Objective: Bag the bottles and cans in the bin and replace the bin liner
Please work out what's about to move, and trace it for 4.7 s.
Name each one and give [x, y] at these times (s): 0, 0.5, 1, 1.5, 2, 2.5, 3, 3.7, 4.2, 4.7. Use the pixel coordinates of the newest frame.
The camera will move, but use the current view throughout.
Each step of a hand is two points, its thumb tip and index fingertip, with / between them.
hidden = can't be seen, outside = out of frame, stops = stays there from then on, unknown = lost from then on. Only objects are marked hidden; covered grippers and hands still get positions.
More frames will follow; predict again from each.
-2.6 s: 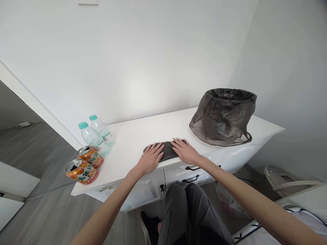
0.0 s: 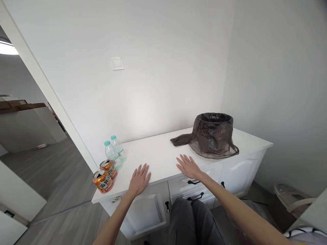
small brown plastic bin: [214, 134] [214, 134] [214, 133] [212, 134] [206, 135] [206, 135] [206, 135] [206, 135] [205, 135] [199, 138]
translucent black bin liner: [213, 136] [213, 136] [214, 135] [212, 136] [205, 137] [205, 137] [205, 137] [205, 137] [204, 137] [198, 141]

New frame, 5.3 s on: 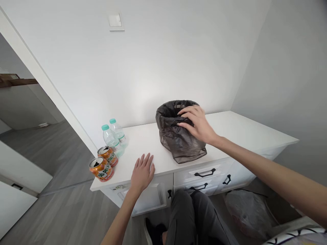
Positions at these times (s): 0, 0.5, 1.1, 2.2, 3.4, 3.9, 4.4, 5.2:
small brown plastic bin: [180, 128] [162, 132] stops
translucent black bin liner: [180, 133] [163, 135] [161, 120] stops
clear bottle with teal cap: [110, 137] [110, 137] [114, 138] [152, 104] hidden hidden hidden hidden
clear bottle with teal cap: [118, 131] [118, 131] [118, 131] [118, 131] [118, 131] [136, 111] [182, 63] hidden
left hand: [153, 165]/[153, 156] [153, 165]/[153, 158] [125, 138]/[124, 129] [154, 83]/[146, 84] [133, 102]/[130, 104] unknown
right hand: [182, 122]/[181, 119] [164, 126]/[165, 122] [198, 136]/[197, 139] [193, 138]/[193, 143] stops

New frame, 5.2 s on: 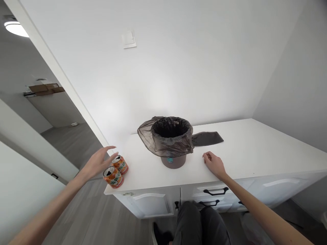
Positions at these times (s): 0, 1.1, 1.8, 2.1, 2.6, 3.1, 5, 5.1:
orange soda can: [113, 178] hidden [178, 134] stops
orange soda can: [121, 165] [121, 165] [124, 169] [122, 160] [164, 124] [169, 132] stops
right hand: [204, 155]/[204, 159] [205, 154]/[204, 158] [205, 153]/[204, 158] [205, 153]/[204, 158] [205, 153]/[205, 157] [204, 153]/[203, 157] [193, 131]/[197, 137] unknown

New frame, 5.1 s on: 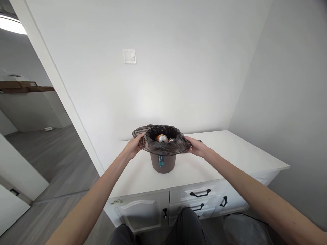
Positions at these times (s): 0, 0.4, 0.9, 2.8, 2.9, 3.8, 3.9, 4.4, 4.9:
translucent black bin liner: [162, 142] [164, 135] [163, 130] [166, 176] [167, 178] outside outside outside [191, 232]
left hand: [146, 133]/[148, 134] [147, 123]/[148, 126] [148, 115]/[149, 118] [75, 116]/[81, 125] unknown

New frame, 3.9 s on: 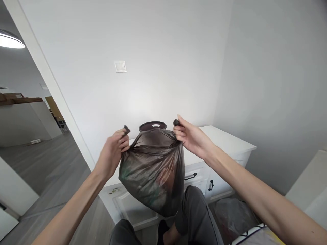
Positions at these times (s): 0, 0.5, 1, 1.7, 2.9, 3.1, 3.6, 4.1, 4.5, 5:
translucent black bin liner: [154, 171] [164, 173] [162, 167] [142, 167] [149, 163] [147, 161] [152, 157] [147, 158] [151, 159] [155, 153]
left hand: [126, 134]/[123, 138] [166, 148]/[164, 153] [161, 151]/[160, 149] [143, 144]/[146, 146] [148, 143]/[147, 155] [147, 143]/[147, 151] [151, 145]/[151, 147] [147, 136]/[146, 141] [150, 137]/[147, 143] [151, 126]/[150, 136]
right hand: [177, 115]/[186, 126] [154, 127]/[156, 133] [161, 135]/[154, 140] [139, 156]/[141, 170] [146, 151]/[150, 153] [145, 157]/[147, 154] [147, 133]/[150, 141] [152, 144]/[146, 143] [156, 140]/[152, 136] [157, 130]/[151, 132]

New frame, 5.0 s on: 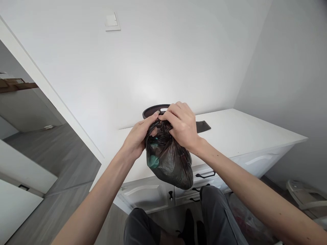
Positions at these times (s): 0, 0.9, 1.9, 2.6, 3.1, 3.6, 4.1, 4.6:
translucent black bin liner: [169, 159] [164, 165] hidden [221, 129] [227, 130] [223, 130] stops
left hand: [159, 111]/[157, 127] [149, 121]/[148, 126] [148, 144]/[147, 148] stops
right hand: [169, 117]/[160, 120] [177, 159]/[170, 151] unknown

